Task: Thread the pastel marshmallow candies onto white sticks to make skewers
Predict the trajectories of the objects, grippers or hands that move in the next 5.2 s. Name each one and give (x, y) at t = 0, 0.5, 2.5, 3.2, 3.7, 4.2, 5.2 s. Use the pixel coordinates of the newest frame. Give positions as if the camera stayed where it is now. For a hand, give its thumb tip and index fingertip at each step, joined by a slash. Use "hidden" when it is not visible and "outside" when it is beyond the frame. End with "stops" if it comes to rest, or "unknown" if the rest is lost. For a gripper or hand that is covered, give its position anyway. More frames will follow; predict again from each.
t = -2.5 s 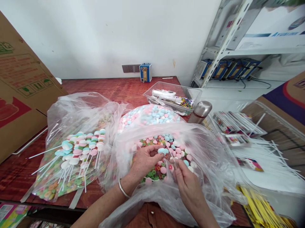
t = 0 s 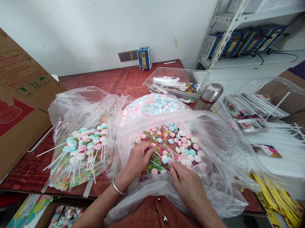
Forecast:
white skewer stick: (162, 158) (170, 161) hidden hidden hidden hidden hidden
blue marshmallow: (166, 160) (169, 158) (177, 145) (182, 135) (171, 120) (169, 120) (177, 129)
green gummy ring: hidden hidden (174, 143) (180, 133) hidden hidden (176, 126)
pink marshmallow: hidden hidden hidden hidden (155, 117) (156, 120) (166, 132)
translucent plastic bag of candies: (171, 152) (171, 152) (169, 150) (169, 142) stops
left hand: (153, 149)/(156, 149) (153, 153)/(157, 154) (158, 124)/(160, 123) (156, 118)/(160, 119) (157, 118)/(158, 116) (160, 120)/(159, 118) (172, 133)/(171, 128)
right hand: (172, 165)/(169, 170) (173, 164)/(171, 172) (180, 149)/(174, 148) (187, 140)/(182, 141) (173, 124)/(171, 128) (168, 124)/(166, 124) (176, 137)/(174, 143)

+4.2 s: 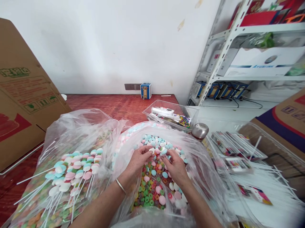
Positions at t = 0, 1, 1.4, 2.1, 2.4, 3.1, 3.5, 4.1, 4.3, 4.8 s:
white skewer stick: hidden hidden (165, 183) (166, 182) (165, 184) (164, 191) (175, 194) (172, 193) (165, 191) (170, 190)
blue marshmallow: (164, 151) (171, 163) (166, 185) (167, 184) (165, 183) (163, 188) (175, 193) (171, 192) (164, 189) (169, 188)
green gummy ring: hidden (170, 159) (164, 179) (165, 177) (164, 177) (161, 184) (173, 187) (169, 187) (162, 185) (167, 184)
pink marshmallow: (152, 150) (161, 165) (155, 159) (158, 162) (160, 163) (159, 179) (171, 180) (166, 180) (158, 178) (164, 176)
left hand: (155, 151)/(155, 148) (166, 168)/(166, 161) (159, 161)/(158, 155) (161, 165)/(161, 159) (161, 166)/(162, 161) (154, 183)/(161, 173) (141, 170)/(144, 170) (147, 164)/(150, 164) (151, 166)/(151, 164) (150, 167)/(153, 169)
right hand: (163, 155)/(161, 155) (170, 171)/(168, 178) (169, 193)/(166, 205) (170, 189)/(163, 196) (167, 188)/(161, 195) (164, 190)/(164, 202) (175, 197)/(173, 206) (170, 197)/(173, 212) (165, 196)/(168, 209) (169, 195)/(172, 208)

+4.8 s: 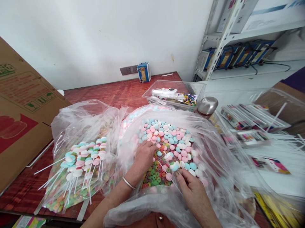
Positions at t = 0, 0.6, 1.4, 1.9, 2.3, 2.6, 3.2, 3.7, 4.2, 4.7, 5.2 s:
white skewer stick: (176, 168) (173, 170) (174, 168) (176, 167) (176, 175) (176, 168) (174, 172) (174, 175) (168, 181) (166, 183) (168, 181)
blue marshmallow: (175, 167) (172, 168) (173, 166) (175, 165) (176, 173) (175, 166) (174, 169) (173, 173) (167, 179) (165, 182) (167, 180)
green gummy ring: (173, 163) (170, 165) (171, 163) (172, 162) (174, 170) (173, 162) (171, 165) (170, 169) (165, 174) (162, 178) (164, 176)
pink marshmallow: (169, 156) (166, 160) (167, 157) (168, 156) (172, 165) (171, 158) (169, 160) (167, 164) (161, 169) (157, 173) (160, 171)
translucent plastic bag of candies: (170, 157) (170, 157) (170, 157) (170, 157) (170, 157) (170, 157) (165, 161) stops
left hand: (155, 150)/(158, 151) (162, 157)/(165, 157) (164, 152)/(162, 152) (165, 148)/(171, 149) (170, 156)/(174, 163) (156, 156)/(158, 148) (138, 157)/(144, 157) (143, 161)/(147, 163) (146, 170)/(147, 171) (146, 163)/(147, 165) (143, 166)/(147, 160)
right hand: (175, 172)/(178, 183) (175, 173)/(177, 185) (176, 171)/(176, 181) (180, 175)/(174, 171) (177, 181)/(174, 186) (175, 172)/(173, 182) (176, 178)/(174, 183) (174, 182)/(173, 191) (169, 186)/(169, 200) (170, 190)/(169, 199) (171, 188)/(172, 199)

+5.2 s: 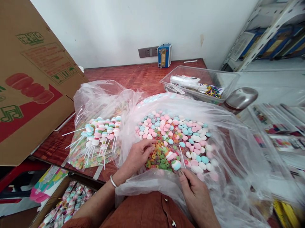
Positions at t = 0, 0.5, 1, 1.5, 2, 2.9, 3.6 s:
white skewer stick: (177, 167) (175, 169) (184, 167) (184, 166) (183, 166) (191, 153) (185, 166)
blue marshmallow: (176, 165) (174, 168) (183, 165) (183, 165) (182, 165) (188, 146) (184, 164)
green gummy ring: (174, 161) (171, 164) (180, 161) (180, 161) (180, 161) (187, 142) (182, 161)
pink marshmallow: (171, 156) (167, 159) (177, 156) (176, 155) (176, 155) (184, 136) (177, 154)
orange gummy ring: (160, 149) (162, 152) (174, 152) (174, 152) (174, 152) (183, 132) (175, 149)
white marshmallow: hidden hidden (150, 137) (150, 138) (157, 140) (173, 146) (169, 136)
left hand: (154, 148)/(158, 144) (161, 152)/(163, 150) (148, 135)/(152, 135) (149, 137)/(151, 139) (149, 132)/(150, 134) (176, 150)/(172, 141) (172, 139)/(169, 134)
right hand: (180, 173)/(178, 183) (178, 175)/(177, 184) (186, 172)/(184, 179) (185, 171)/(183, 178) (185, 171)/(185, 180) (182, 155)/(180, 155) (188, 174)/(185, 183)

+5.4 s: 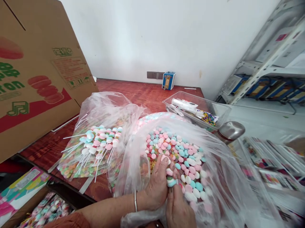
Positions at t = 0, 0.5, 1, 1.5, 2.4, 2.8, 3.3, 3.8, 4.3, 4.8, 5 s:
white skewer stick: (172, 185) (148, 179) hidden hidden hidden hidden hidden hidden hidden hidden hidden
blue marshmallow: (172, 182) (147, 169) hidden hidden hidden hidden hidden hidden hidden hidden hidden
green gummy ring: (170, 178) (146, 164) hidden hidden hidden hidden hidden hidden hidden hidden hidden
pink marshmallow: (169, 172) (146, 158) hidden hidden hidden hidden hidden hidden hidden hidden hidden
white marshmallow: (166, 160) (145, 148) hidden hidden hidden hidden hidden hidden hidden hidden hidden
translucent plastic bag of candies: (174, 168) (174, 168) (174, 168) (171, 166) (171, 168) (174, 164) (180, 141) (172, 156) (168, 164) (169, 172) (168, 175)
left hand: (165, 156)/(171, 167) (142, 141)/(147, 142) (115, 131)/(118, 128) (148, 116)/(151, 115) (144, 112)/(145, 114) (155, 101)/(151, 106) (154, 99)/(151, 102) (153, 110)/(158, 97) (156, 121)/(158, 124) (136, 205)/(132, 208) (138, 205)/(140, 204)

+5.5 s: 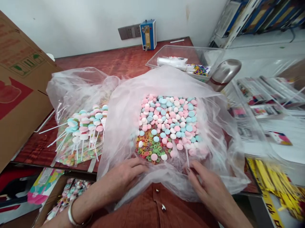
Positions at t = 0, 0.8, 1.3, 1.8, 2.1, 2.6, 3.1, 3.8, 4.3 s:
white skewer stick: (187, 158) (165, 176) (174, 152) (193, 158) (223, 157) (165, 133) (179, 134) (177, 134) (169, 140)
blue marshmallow: (156, 139) (156, 139) (156, 139) (156, 139) (155, 138) (149, 131) (162, 134) (160, 131) (161, 129)
left hand: (144, 177)/(149, 181) (145, 191)/(140, 201) (134, 158)/(137, 160) (152, 144)/(155, 145) (154, 139)/(157, 138) (153, 132)/(152, 127) (161, 134)/(163, 130) (163, 132)/(161, 130) (164, 131)/(162, 126)
right hand: (186, 170)/(184, 176) (182, 187)/(179, 194) (174, 159)/(172, 163) (188, 160)/(181, 161) (203, 160)/(197, 152) (164, 137)/(164, 139) (168, 133)/(164, 132) (170, 135)/(168, 131) (169, 144)/(163, 146)

